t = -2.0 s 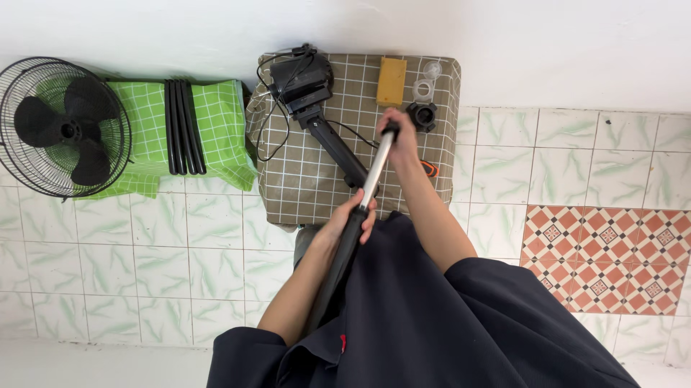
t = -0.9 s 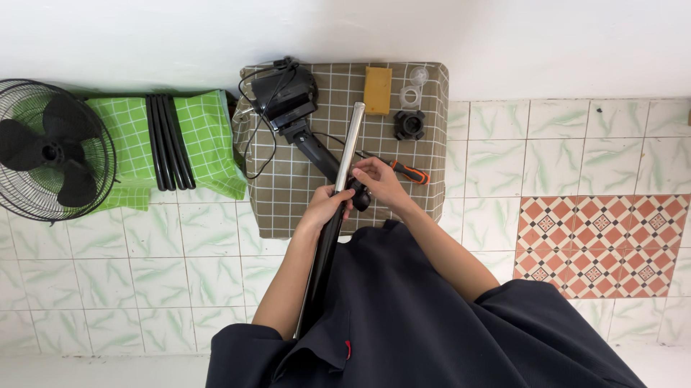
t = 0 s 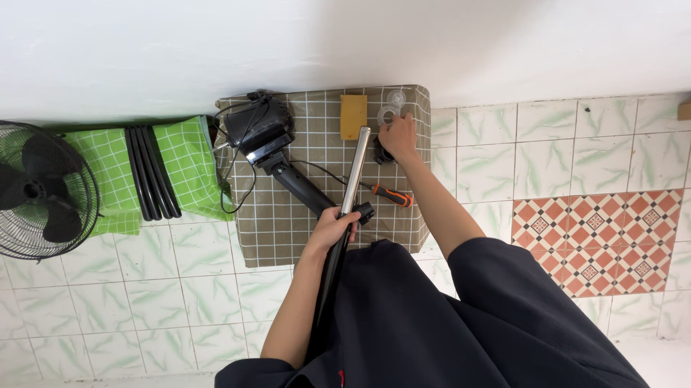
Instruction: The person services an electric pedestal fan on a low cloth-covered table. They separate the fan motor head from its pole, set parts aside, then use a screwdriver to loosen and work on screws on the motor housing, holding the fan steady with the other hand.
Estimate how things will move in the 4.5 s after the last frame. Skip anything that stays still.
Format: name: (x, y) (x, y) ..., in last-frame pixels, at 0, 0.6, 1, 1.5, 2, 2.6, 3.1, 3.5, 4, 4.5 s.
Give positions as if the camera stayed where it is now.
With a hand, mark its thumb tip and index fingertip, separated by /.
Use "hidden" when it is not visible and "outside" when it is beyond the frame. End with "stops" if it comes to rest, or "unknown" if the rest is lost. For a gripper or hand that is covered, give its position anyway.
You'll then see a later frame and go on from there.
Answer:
black and chrome telescopic pole: (338, 242) (338, 236) (334, 238) (312, 257) (310, 255) (313, 252) (309, 255) (314, 250) (338, 237) (341, 250)
small black pole collar: (365, 211) (362, 208) (356, 210) (339, 225) (339, 224) (341, 221) (340, 225) (342, 222) (362, 208) (397, 133)
clear plastic ring nut: (388, 114) (395, 100) stops
yellow sponge: (353, 115) (353, 115) (354, 115) (323, 115) (320, 120) stops
large black ribbed plastic hub: (383, 152) (383, 152) (383, 152) (383, 152) (384, 151) (362, 127) (352, 111) stops
left hand: (358, 213)/(356, 219) (357, 207)/(354, 214) (352, 209)/(350, 215) (325, 229)/(324, 235) (325, 230)/(323, 235) (327, 229)/(326, 233) (324, 232)/(321, 237) (329, 228)/(328, 233) (359, 211)/(358, 214) (364, 223)/(363, 228)
right hand: (382, 120)/(390, 110) (397, 103)/(403, 89) (352, 126)/(365, 101) (316, 121)/(327, 104) (368, 159)/(379, 136) (356, 142)/(360, 113) (342, 126)/(347, 94) (347, 135)/(360, 104) (370, 215)/(363, 200) (398, 138)/(410, 121)

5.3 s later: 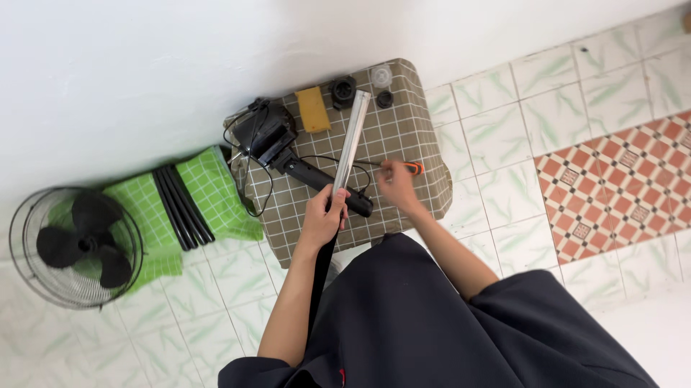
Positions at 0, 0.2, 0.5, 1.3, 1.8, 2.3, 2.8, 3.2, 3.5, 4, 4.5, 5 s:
black and chrome telescopic pole: (330, 221) (321, 235) (311, 256) (341, 353) outside outside (315, 372) (261, 334) (228, 292) (210, 272) (203, 262) (188, 218)
left hand: (344, 190)/(349, 198) (332, 225)/(335, 227) (286, 281)/(297, 275) (287, 286)/(287, 265) (353, 351)/(353, 334) (353, 377)/(360, 362) (287, 328)/(293, 316) (182, 282)/(196, 275) (141, 280)/(156, 268) (194, 307)/(197, 293) (176, 303)/(174, 289) (124, 298)/(128, 290)
right hand: (376, 170)/(382, 160) (344, 219)/(347, 212) (315, 265)/(307, 263) outside outside outside (276, 355)/(284, 344) (230, 387)/(242, 368) (220, 370)/(235, 351) (195, 312)/(204, 307) (173, 298)/(188, 292) (151, 248)/(168, 242)

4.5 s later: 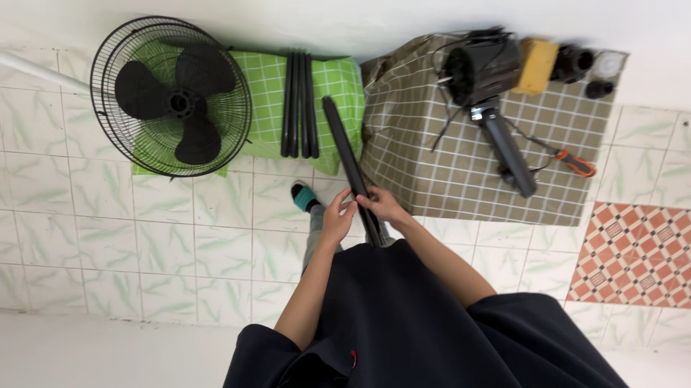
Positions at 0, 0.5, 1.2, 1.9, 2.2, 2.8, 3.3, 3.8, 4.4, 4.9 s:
black and chrome telescopic pole: (352, 170) (326, 119) (327, 112) stops
left hand: (356, 201)/(350, 186) (269, 174)/(271, 166) (275, 184)/(278, 177) (291, 176)/(293, 170) (331, 165)/(335, 159) (521, 192)/(520, 186) (587, 173)/(601, 155) (582, 169)/(595, 153) (587, 167)/(601, 150) (601, 181)/(612, 161)
right hand: (354, 195)/(358, 195) (305, 132)/(321, 134) (306, 129)/(323, 123) (321, 153)/(334, 152) (373, 184)/(383, 181) (563, 199)/(563, 196) (611, 165)/(608, 172) (621, 174)/(619, 158) (618, 172)/(613, 154) (609, 171)/(603, 168)

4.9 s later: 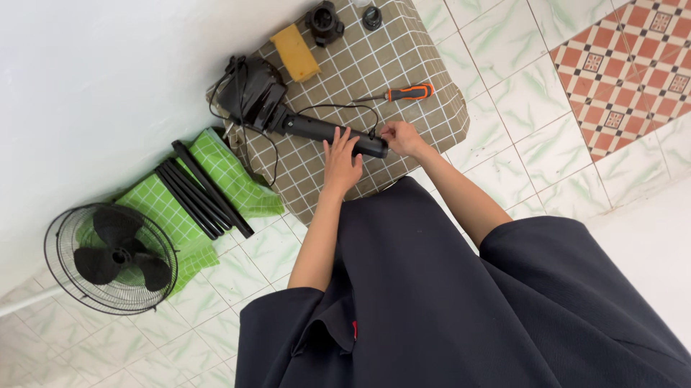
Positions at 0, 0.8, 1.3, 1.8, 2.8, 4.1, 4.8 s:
small metal screw: hidden hidden hidden hidden (367, 131) (412, 136) (393, 91)
left hand: (364, 150)/(362, 126) (378, 236)/(373, 224) (382, 174)/(370, 168) (378, 130)/(368, 139) (335, 132)/(347, 137) (367, 138)/(350, 154) (407, 118)/(402, 113)
right hand: (373, 131)/(372, 128) (370, 157)/(372, 156) (375, 149)/(371, 146) (375, 136)/(380, 137) (374, 132)/(369, 131) (411, 127)/(407, 130) (386, 67)/(384, 65)

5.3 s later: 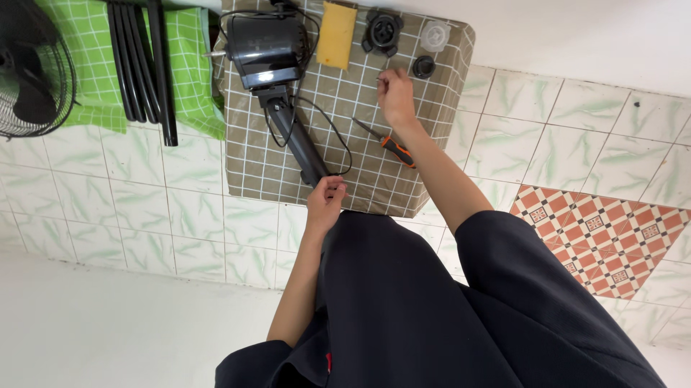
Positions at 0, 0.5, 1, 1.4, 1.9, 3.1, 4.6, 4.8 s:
black fan motor head with neck and cord: (272, 84) (272, 84) (266, 88) (253, 92) (246, 108) (246, 104) (257, 96) (258, 96)
left hand: (343, 183)/(343, 176) (320, 181)/(309, 170) (328, 171)/(306, 163) (316, 182)/(295, 166) (308, 193)/(293, 176) (312, 183)/(297, 174) (327, 173)/(310, 166) (327, 172)/(311, 165)
right hand: (377, 70)/(375, 64) (375, 94)/(379, 82) (332, 188)/(330, 186) (322, 195)/(317, 197) (320, 199)/(319, 208) (329, 210)/(352, 201) (341, 204)/(348, 190) (345, 199)/(346, 186)

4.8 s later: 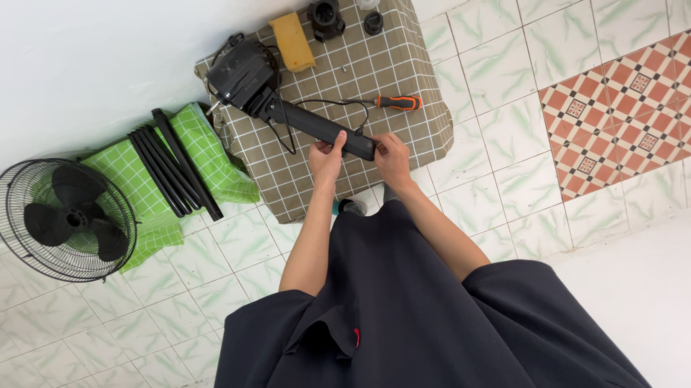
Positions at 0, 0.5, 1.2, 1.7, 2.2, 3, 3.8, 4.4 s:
orange and black screwdriver: (389, 102) (389, 102) (389, 102) (389, 102) (389, 102) (380, 91) (392, 73) (388, 74)
left hand: (346, 124)/(331, 135) (346, 124)/(332, 134) (342, 123)/(330, 135) (353, 125)/(334, 135) (349, 123)/(337, 131) (348, 141)/(340, 140) (352, 133)/(342, 138) (341, 144)/(335, 145)
right hand: (374, 144)/(369, 130) (368, 143)/(367, 129) (373, 139)/(368, 128) (402, 130)/(398, 125) (365, 65)/(365, 64) (362, 78)/(363, 75) (376, 65)/(384, 45) (373, 75)/(378, 73)

